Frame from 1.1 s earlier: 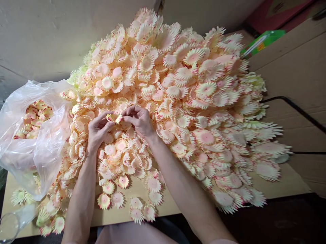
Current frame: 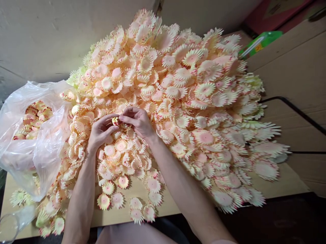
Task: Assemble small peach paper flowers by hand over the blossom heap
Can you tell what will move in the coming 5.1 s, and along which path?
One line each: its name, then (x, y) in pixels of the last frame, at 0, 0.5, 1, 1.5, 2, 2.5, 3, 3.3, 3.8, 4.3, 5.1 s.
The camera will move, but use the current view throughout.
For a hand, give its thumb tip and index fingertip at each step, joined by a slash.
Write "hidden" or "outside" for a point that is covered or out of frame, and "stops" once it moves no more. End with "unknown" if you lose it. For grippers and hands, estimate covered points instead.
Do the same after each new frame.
left hand: (119, 129)/(119, 117) (120, 129)/(119, 117) (121, 131)/(119, 118) (119, 129)/(113, 122) (112, 123)/(109, 118) (113, 121)/(114, 123) (110, 119)/(111, 121) (111, 120)/(112, 121) (109, 118)/(110, 119) (113, 120)/(114, 122) (112, 118)/(113, 121)
right hand: (120, 119)/(123, 116) (120, 120)/(123, 116) (120, 122)/(123, 118) (121, 121)/(126, 119) (118, 123)/(124, 118) (117, 122)/(124, 121) (117, 124)/(122, 122) (115, 124)/(121, 124) (117, 122)/(121, 120) (113, 125)/(116, 125) (116, 124)/(119, 125)

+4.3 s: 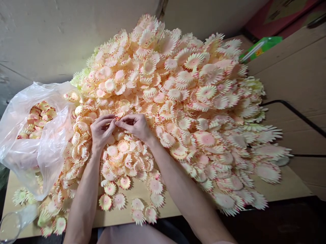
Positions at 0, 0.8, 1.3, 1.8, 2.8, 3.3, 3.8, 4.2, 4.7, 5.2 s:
left hand: (115, 121)/(117, 122) (115, 119)/(116, 122) (112, 119)/(113, 122) (111, 119)/(113, 121) (116, 122)/(107, 119) (119, 124)/(114, 119) (119, 122)/(112, 116) (120, 125)/(116, 118) (118, 123)/(112, 121) (118, 122)/(116, 117)
right hand: (116, 126)/(118, 125) (120, 124)/(121, 126) (122, 122)/(123, 124) (125, 119)/(126, 121) (116, 125)/(118, 124) (119, 124)/(122, 122) (123, 120)/(125, 120) (122, 121)/(124, 122) (123, 119)/(125, 122) (119, 122)/(120, 126)

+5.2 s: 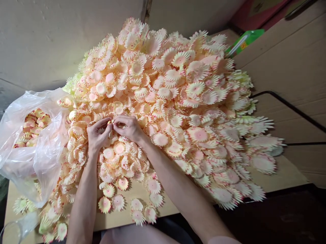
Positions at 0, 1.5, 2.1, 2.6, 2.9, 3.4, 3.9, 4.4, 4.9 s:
small peach paper flower with red tips: (111, 122) (110, 121) (114, 121) (116, 118) (116, 118) (107, 118) (115, 116) (113, 119) (112, 121)
left hand: (112, 125)/(111, 119) (109, 125)/(110, 121) (112, 125)/(113, 119) (113, 126)/(114, 118) (113, 126)/(114, 117) (104, 124)/(102, 116) (110, 126)/(109, 120) (113, 126)/(112, 122) (112, 125)/(113, 123)
right hand: (113, 124)/(114, 128) (114, 123)/(115, 126) (114, 119)/(117, 122) (117, 115)/(119, 119) (117, 114)/(121, 119) (130, 105)/(134, 110) (120, 115)/(120, 111) (115, 122)/(114, 118) (115, 126)/(114, 120)

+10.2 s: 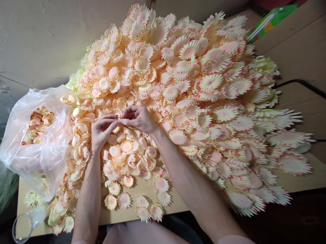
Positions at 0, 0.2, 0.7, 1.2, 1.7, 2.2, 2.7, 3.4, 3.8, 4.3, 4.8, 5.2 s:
small peach paper flower with red tips: (119, 118) (119, 118) (123, 101) hidden hidden hidden hidden hidden hidden hidden hidden hidden
small stack of peach paper flowers: hidden hidden hidden (113, 128) (117, 120) (121, 115) (122, 114) (118, 115) (119, 119) (110, 116) (116, 120) (118, 121)
left hand: (118, 124)/(118, 123) (113, 120)/(115, 121) (104, 114)/(103, 114) (104, 116)/(104, 112) (102, 116)/(105, 112) (118, 125)/(111, 111) (116, 122)/(108, 110) (116, 123)/(110, 113) (121, 129)/(116, 115) (112, 122)/(106, 111) (120, 128)/(115, 115) (121, 129)/(117, 116)
right hand: (119, 124)/(123, 118) (121, 120)/(126, 115) (129, 107)/(133, 105) (115, 131)/(114, 122) (118, 121)/(119, 114) (120, 120)/(120, 112) (129, 103)/(124, 102) (118, 126)/(120, 118) (119, 128)/(123, 122) (124, 114)/(129, 111) (119, 122)/(119, 123) (120, 122)/(119, 123)

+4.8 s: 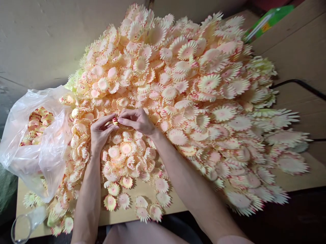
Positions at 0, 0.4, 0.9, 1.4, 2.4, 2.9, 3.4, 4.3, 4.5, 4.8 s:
right hand: (118, 122)/(118, 124) (118, 122)/(118, 124) (119, 122)/(119, 124) (118, 122)/(118, 123) (119, 121)/(118, 123) (120, 122)/(120, 124) (120, 123)/(120, 124) (122, 119)/(124, 121) (123, 117)/(124, 120) (120, 120)/(121, 121)

